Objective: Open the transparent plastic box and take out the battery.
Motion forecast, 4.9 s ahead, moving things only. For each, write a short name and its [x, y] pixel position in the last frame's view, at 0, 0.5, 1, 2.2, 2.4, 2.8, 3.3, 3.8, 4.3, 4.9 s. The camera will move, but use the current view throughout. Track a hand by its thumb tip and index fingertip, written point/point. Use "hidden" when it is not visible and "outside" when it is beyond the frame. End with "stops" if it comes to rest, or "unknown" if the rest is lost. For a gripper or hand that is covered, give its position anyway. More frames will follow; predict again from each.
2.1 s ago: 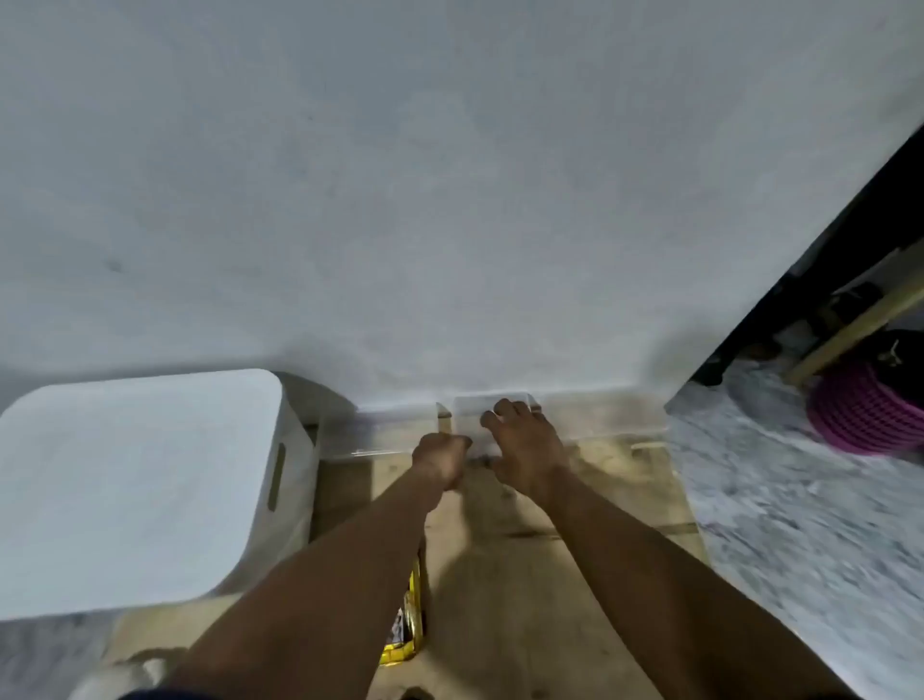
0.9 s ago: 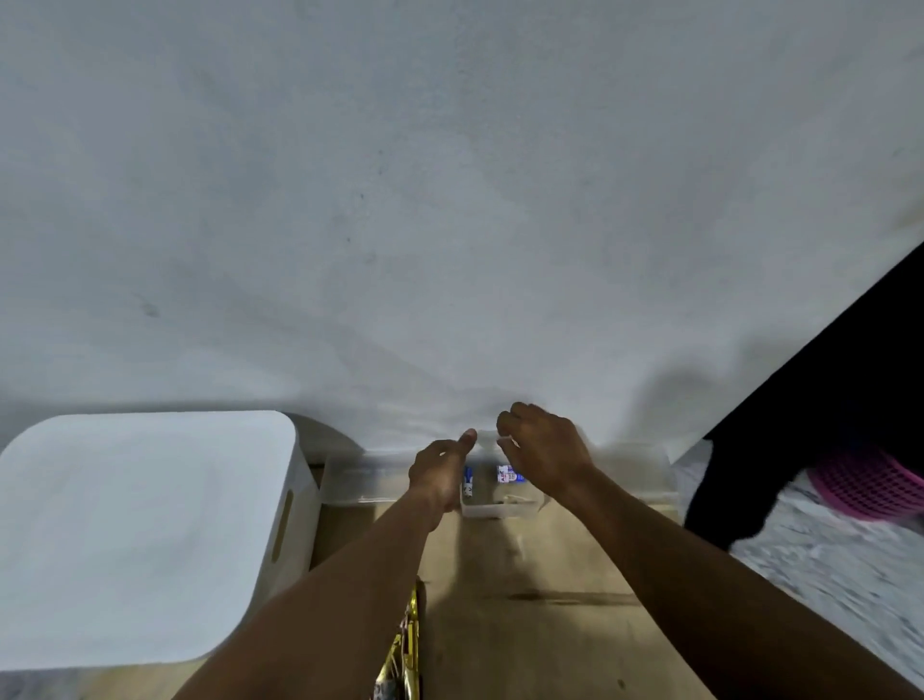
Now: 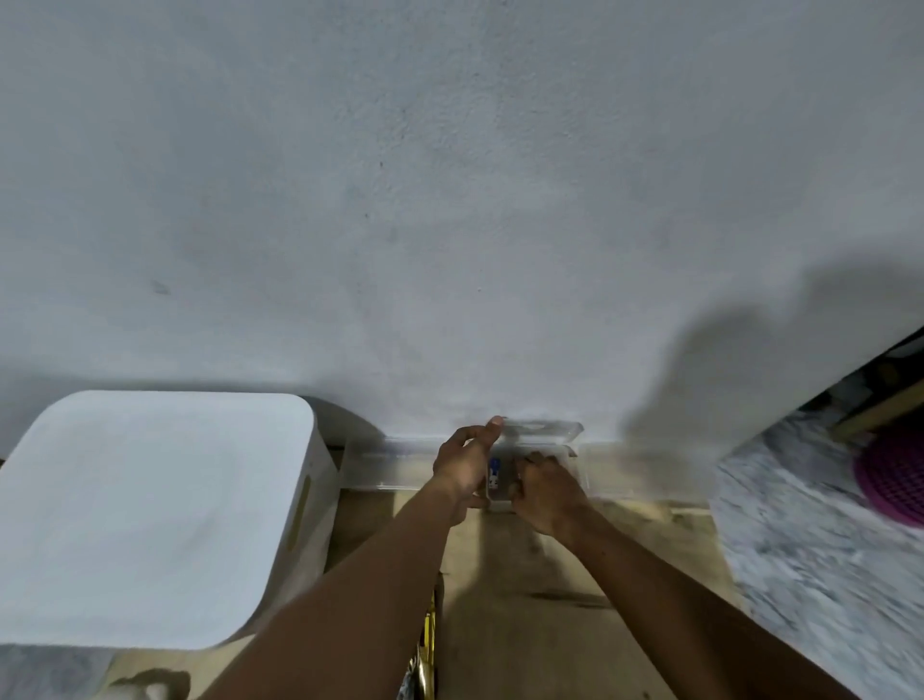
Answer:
small square transparent plastic box: [531, 465] [531, 467] [530, 466] [528, 475] [529, 484] [529, 478] stops
blue and white batteries: [495, 471] hidden hidden [564, 514] [610, 531] [566, 492] [556, 491] hidden hidden hidden
left hand: [504, 411]/[497, 431] [498, 415]/[493, 432] [498, 419]/[495, 435] [502, 438]/[495, 436] [487, 486]/[493, 453] [503, 488]/[507, 462] [496, 485]/[502, 462] [466, 518]/[465, 471] [428, 517]/[432, 465] [388, 491]/[400, 446]
right hand: [512, 477]/[512, 464] [490, 471]/[493, 475] [490, 478]/[487, 479] [546, 484]/[537, 485] [570, 478]/[604, 505] [533, 518]/[542, 465] [526, 499]/[533, 452] [530, 585]/[545, 572] [509, 571]/[514, 552] [429, 508]/[421, 477]

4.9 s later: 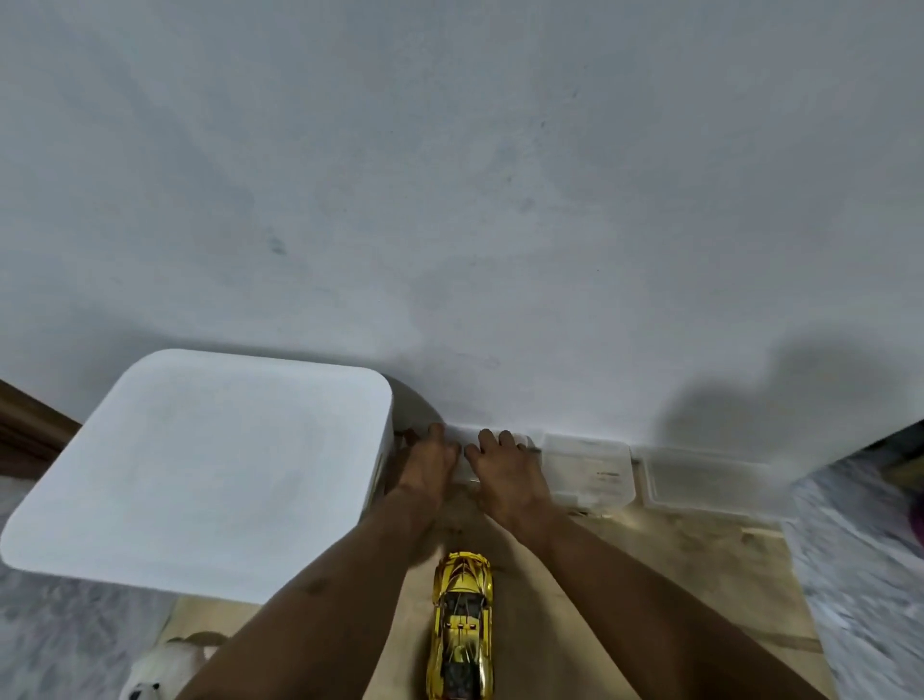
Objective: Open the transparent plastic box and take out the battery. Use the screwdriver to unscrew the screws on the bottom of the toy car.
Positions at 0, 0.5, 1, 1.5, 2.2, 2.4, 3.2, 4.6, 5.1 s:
long transparent plastic box: [462, 453] [470, 455] [469, 455] [466, 449] [469, 460] [473, 464] [458, 479] hidden hidden
clear-handled screwdriver: hidden hidden [472, 450] [457, 455] [524, 509] [539, 535] [551, 598] [549, 587] [546, 614]
gold toy car with black underside: [462, 628] [462, 628] [462, 628] [462, 628] [462, 628] [462, 628] [471, 623] [478, 637] [473, 644]
left hand: [448, 479]/[462, 435] [445, 463]/[458, 422] [442, 421]/[459, 401] [439, 414]/[457, 397] [441, 423]/[457, 404] [434, 455]/[456, 433] [507, 665]/[476, 563] [463, 648]/[477, 640] [484, 637]/[482, 639]
right hand: [488, 500]/[480, 468] [497, 501]/[489, 452] [501, 492]/[492, 482] [490, 447]/[488, 445] [510, 491]/[512, 475] [525, 527]/[534, 517] [541, 605]/[554, 601] [538, 576]/[542, 551] [537, 601]/[540, 574]

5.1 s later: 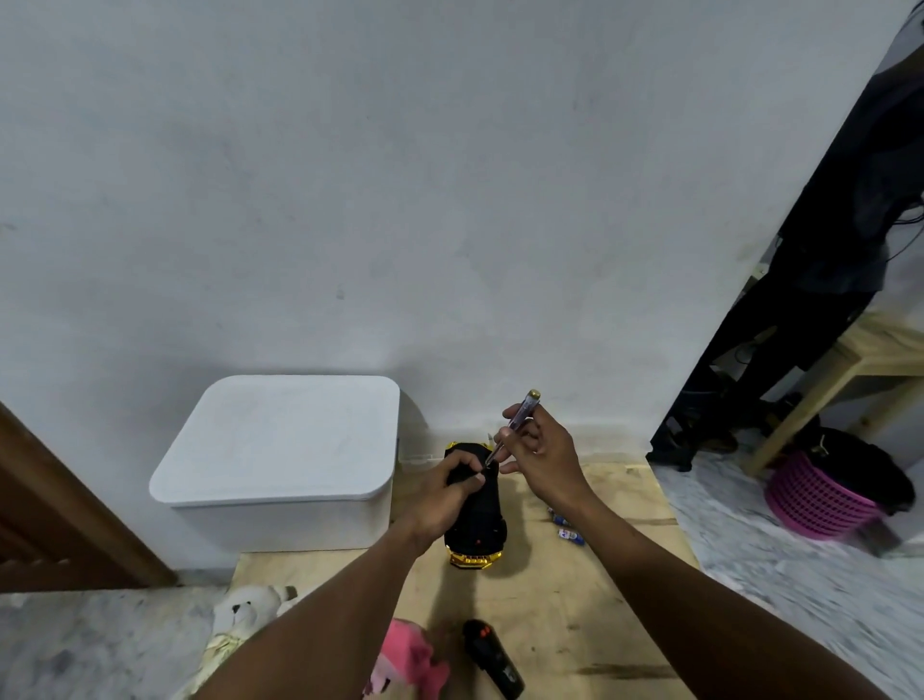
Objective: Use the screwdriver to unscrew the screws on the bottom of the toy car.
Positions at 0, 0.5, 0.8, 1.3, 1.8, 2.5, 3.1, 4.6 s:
clear-handled screwdriver: [511, 429] [502, 434] [497, 431] [488, 424] [488, 416] [491, 413] [485, 418] [477, 409]
gold toy car with black underside: [474, 507] [474, 510] [469, 508] [463, 499] [465, 492] [465, 482] stops
left hand: [482, 478]/[481, 476] [480, 478]/[479, 479] [472, 477]/[474, 475] [466, 467]/[467, 467] [469, 468]/[467, 462] [469, 461]/[467, 451] [456, 482]/[451, 455] [450, 482]/[449, 452]
right hand: [506, 430]/[506, 419] [492, 440]/[490, 427] [490, 439]/[482, 405] [485, 435]/[475, 405] [486, 426]/[492, 376] [486, 415]/[495, 387] [484, 411]/[497, 383] [472, 406]/[476, 369]

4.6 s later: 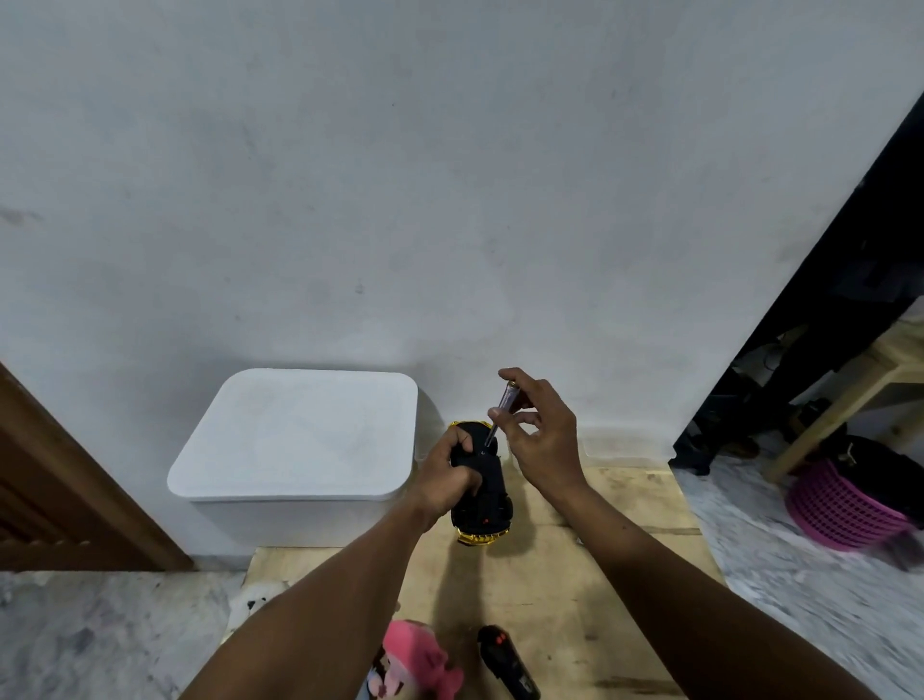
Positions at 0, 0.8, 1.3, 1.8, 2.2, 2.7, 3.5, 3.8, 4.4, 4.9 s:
right hand: [496, 410]/[501, 372] [490, 395]/[494, 359] [495, 401]/[495, 355] [497, 403]/[495, 354] [487, 399]/[487, 362] [498, 397]/[492, 351] [486, 400]/[484, 359] [493, 399]/[486, 351] stops

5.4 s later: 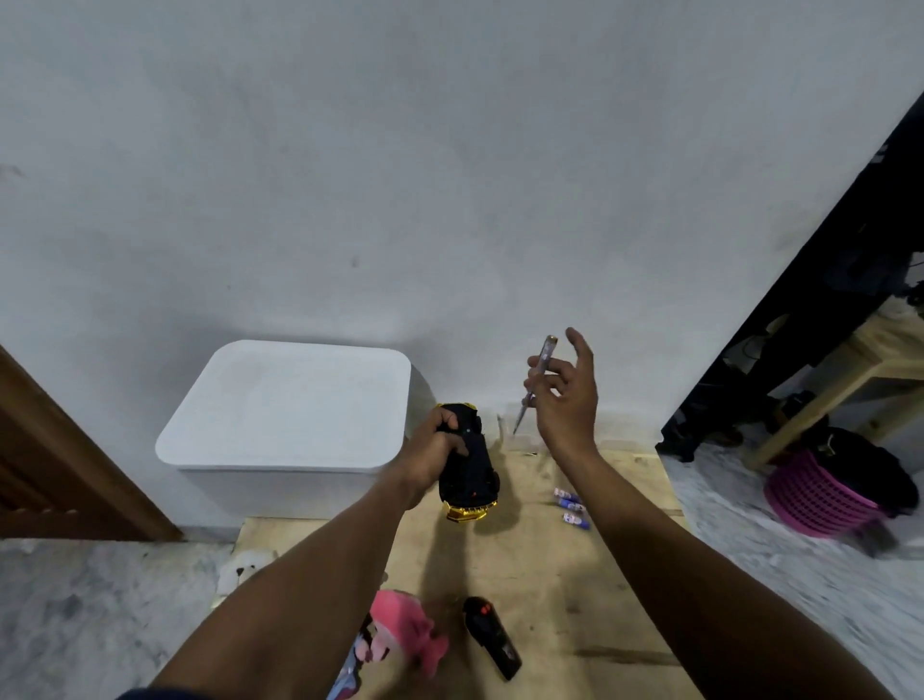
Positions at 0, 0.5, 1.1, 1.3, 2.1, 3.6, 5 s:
clear-handled screwdriver: [534, 384] [549, 568] [533, 569] [533, 569] [533, 569] [514, 405] [494, 408]
gold toy car with black underside: [466, 462] [475, 491] [484, 497] [491, 493] [476, 490] stops
left hand: [458, 457]/[458, 428] [453, 460]/[469, 436] [459, 473]/[486, 442] [465, 464]/[491, 435] [454, 471]/[484, 449] [474, 464]/[487, 455] [475, 458]/[476, 454]
right hand: [537, 369]/[567, 332] [539, 566]/[539, 531] [517, 468]/[516, 458] [483, 471]/[479, 453] [524, 482]/[513, 469] [516, 414]/[532, 365] [490, 402]/[498, 372]

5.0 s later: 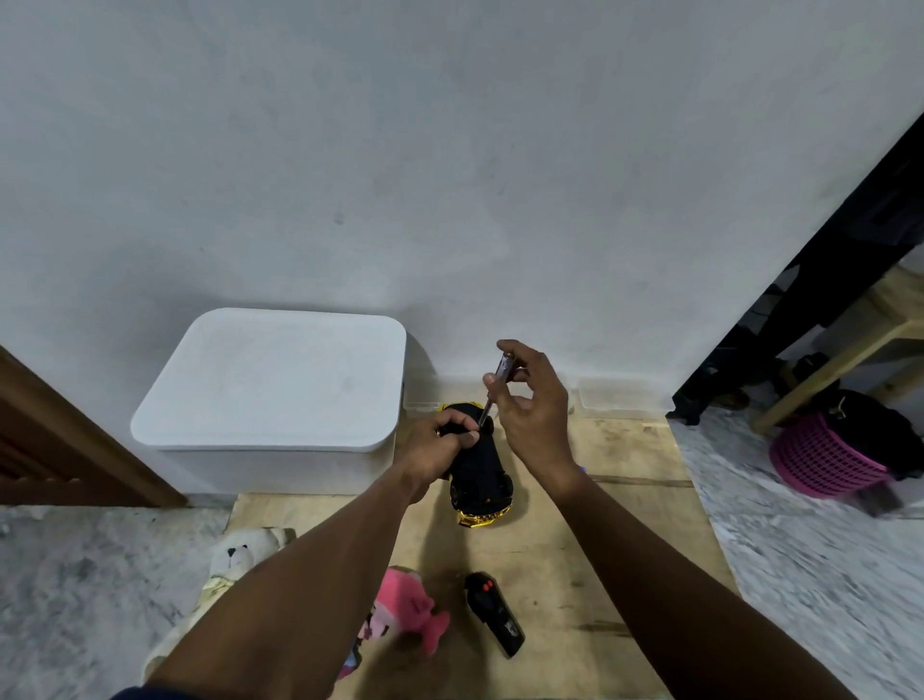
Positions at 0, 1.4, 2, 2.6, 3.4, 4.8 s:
clear-handled screwdriver: [495, 387] [485, 383] [479, 376] [479, 378] [539, 536] [541, 555]
left hand: [476, 434]/[476, 429] [472, 434]/[469, 421] [471, 438]/[471, 412] [467, 438]/[468, 412] [447, 417]/[472, 412] [463, 407]/[494, 400]
right hand: [491, 375]/[501, 342] [485, 364]/[494, 338] [487, 364]/[481, 326] [485, 368]/[485, 330] [535, 517]/[535, 487] [476, 424]/[474, 418]

